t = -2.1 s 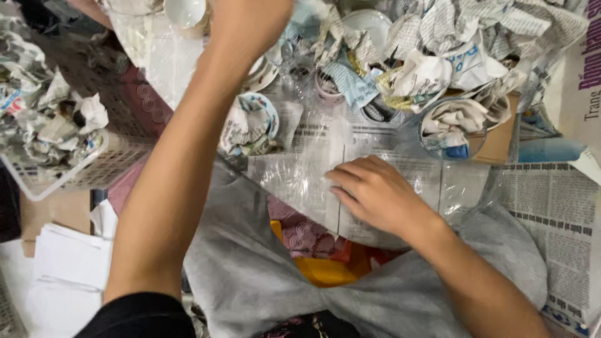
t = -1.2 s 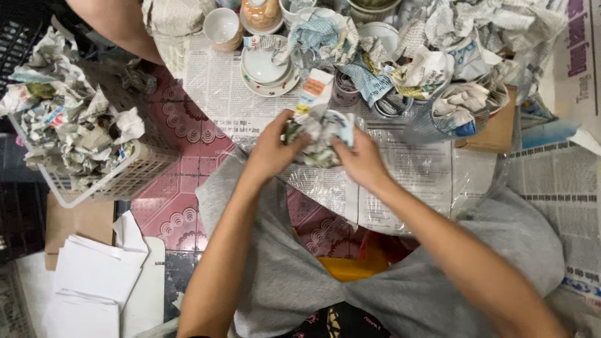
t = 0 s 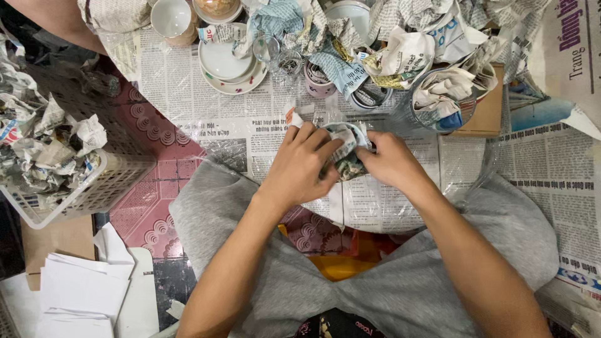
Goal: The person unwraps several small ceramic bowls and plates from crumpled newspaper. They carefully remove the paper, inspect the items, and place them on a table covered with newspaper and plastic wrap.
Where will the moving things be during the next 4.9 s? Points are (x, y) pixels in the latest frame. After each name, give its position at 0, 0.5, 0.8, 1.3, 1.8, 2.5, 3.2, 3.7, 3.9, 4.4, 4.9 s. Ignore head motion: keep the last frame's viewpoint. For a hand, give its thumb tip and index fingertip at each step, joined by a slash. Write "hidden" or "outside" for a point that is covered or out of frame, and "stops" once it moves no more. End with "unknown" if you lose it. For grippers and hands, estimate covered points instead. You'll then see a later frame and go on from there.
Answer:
light blue floral bowl: (344, 144) (341, 149) (340, 151) (341, 152) (341, 153) (340, 153) (310, 141) (302, 134) stops
newspaper sheet with colour photos: (336, 153) (315, 167) (301, 193) (317, 207) (366, 221) (370, 211) (353, 195) (348, 193) (342, 193) (337, 178) (345, 180)
left hand: (332, 169)/(337, 144) (315, 201)/(297, 187) (318, 167)/(304, 169) (341, 255)/(361, 219) (361, 270)/(391, 200) (355, 209)/(353, 190) (290, 163)/(299, 147) (298, 208)/(305, 149) (285, 202)/(299, 161) (314, 152)/(305, 116) (332, 160)/(332, 138)
right hand: (358, 149)/(356, 142) (360, 151)/(360, 147) (359, 153)/(360, 147) (358, 151)/(358, 144) (349, 169)/(362, 142) (392, 180)/(397, 154) (389, 171)/(397, 164) (376, 169)/(365, 162) (368, 167)/(361, 162) (343, 183)/(340, 163) (350, 175)/(347, 142)

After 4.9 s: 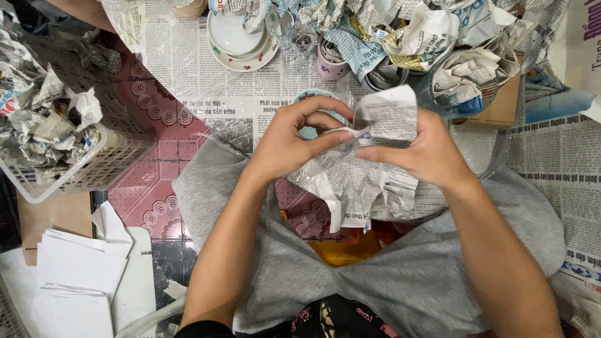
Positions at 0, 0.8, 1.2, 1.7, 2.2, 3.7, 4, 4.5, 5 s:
newspaper sheet with colour photos: (359, 160) (378, 152) (349, 144) (364, 140) (351, 177) (334, 161) (338, 147) (339, 167) (334, 105)
left hand: (346, 139)/(348, 116) (338, 177)/(339, 99) (326, 133)/(324, 109) (316, 149)/(333, 130) (284, 195)/(318, 92) (305, 147)/(315, 95) (313, 154)/(322, 125) (285, 157)/(309, 154) (266, 110)/(294, 91)
right hand: (364, 156)/(362, 121) (388, 126)/(393, 108) (378, 145)/(373, 111) (382, 141)/(377, 127) (381, 166)/(378, 155) (369, 149)/(363, 134) (375, 139)/(371, 120) (396, 145)/(381, 149) (396, 138)/(382, 121)

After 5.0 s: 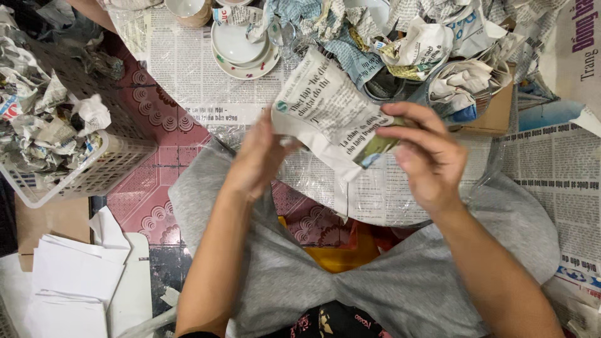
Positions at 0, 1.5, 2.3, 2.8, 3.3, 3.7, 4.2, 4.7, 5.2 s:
newspaper sheet with colour photos: (336, 115) (359, 154) (352, 133) (341, 137) (348, 153) (346, 171) (337, 156) (337, 149) (343, 144)
left hand: (270, 118)/(297, 100) (349, 171)/(359, 137) (342, 154)/(345, 123) (346, 170)/(338, 105) (339, 156)/(339, 127) (334, 182)/(338, 153) (330, 154)/(347, 133) (323, 146)/(343, 129) (341, 168)/(348, 132)
right hand: (397, 148)/(383, 131) (374, 137)/(378, 122) (359, 154)/(362, 128) (364, 149)/(364, 132) (365, 155)/(363, 125) (361, 169)/(355, 147) (343, 174)/(340, 149) (348, 167)/(338, 151) (354, 155)/(354, 137)

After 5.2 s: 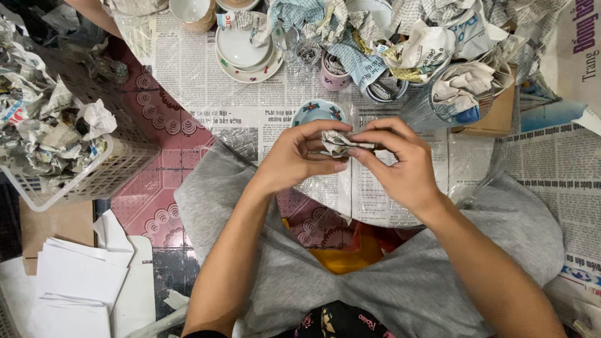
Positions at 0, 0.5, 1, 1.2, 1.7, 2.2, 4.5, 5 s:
newspaper sheet with colour photos: (342, 145) (345, 144) (347, 142) (353, 144) (332, 99) (290, 43) (286, 33) (286, 33)
left hand: (340, 169)/(347, 133) (332, 141)/(337, 139) (338, 136)/(346, 126) (344, 152)/(351, 130) (305, 95)/(314, 78) (253, 78)/(247, 55) unknown
right hand: (353, 155)/(353, 138) (353, 161)/(350, 140) (356, 147)/(357, 127) (364, 143)/(363, 129) (330, 95)/(326, 89) (283, 32)/(279, 26) (222, 132)/(219, 123) (222, 133)/(219, 124)

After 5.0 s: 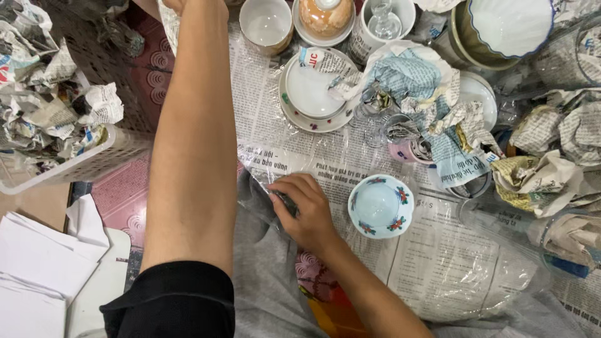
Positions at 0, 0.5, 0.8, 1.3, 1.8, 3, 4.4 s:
light blue floral bowl: (380, 207) (380, 207) (380, 207) (376, 199) hidden (390, 218) (390, 218)
pink dish: hidden hidden hidden hidden hidden (424, 275) (438, 281)
black-and-white newspaper sheet: hidden (199, 11) (170, 31) (240, 179) outside outside outside
right hand: (272, 195)/(271, 185) (271, 193)/(270, 182) (284, 215)/(280, 198) (389, 226)/(402, 200) (422, 337)/(465, 266) (441, 301)/(421, 271) (418, 295)/(430, 262)

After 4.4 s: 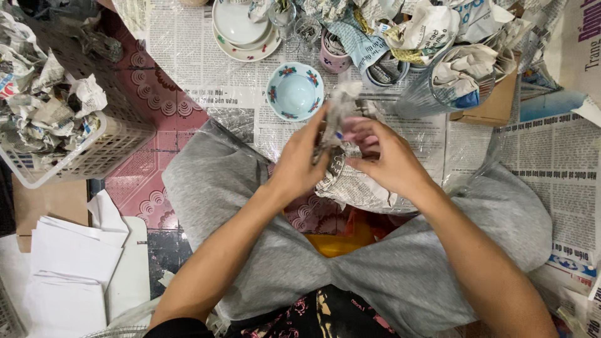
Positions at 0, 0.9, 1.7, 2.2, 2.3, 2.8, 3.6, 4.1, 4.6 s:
pink dish: (357, 141) (350, 155) (353, 153) (362, 157) (373, 165) (388, 180) (351, 138) (380, 148) hidden
black-and-white newspaper sheet: (352, 164) (329, 178) (331, 185) (335, 189) (333, 188) (333, 184) (368, 229) (339, 107) (356, 120)
left hand: (327, 155)/(323, 110) (284, 136)/(271, 103) (341, 258)/(325, 237) (329, 206)/(316, 167) (334, 202)/(322, 160) (332, 187)/(328, 175) (323, 204)/(330, 180) (310, 131)/(298, 61) (335, 142)/(347, 96)
right hand: (348, 161)/(354, 133) (373, 250)/(352, 230) (373, 149)/(392, 134) (387, 148)/(391, 137) (396, 155)/(395, 144) (412, 166)/(409, 155) (375, 138)/(379, 128) (384, 150)/(390, 131) (366, 158)/(392, 99)

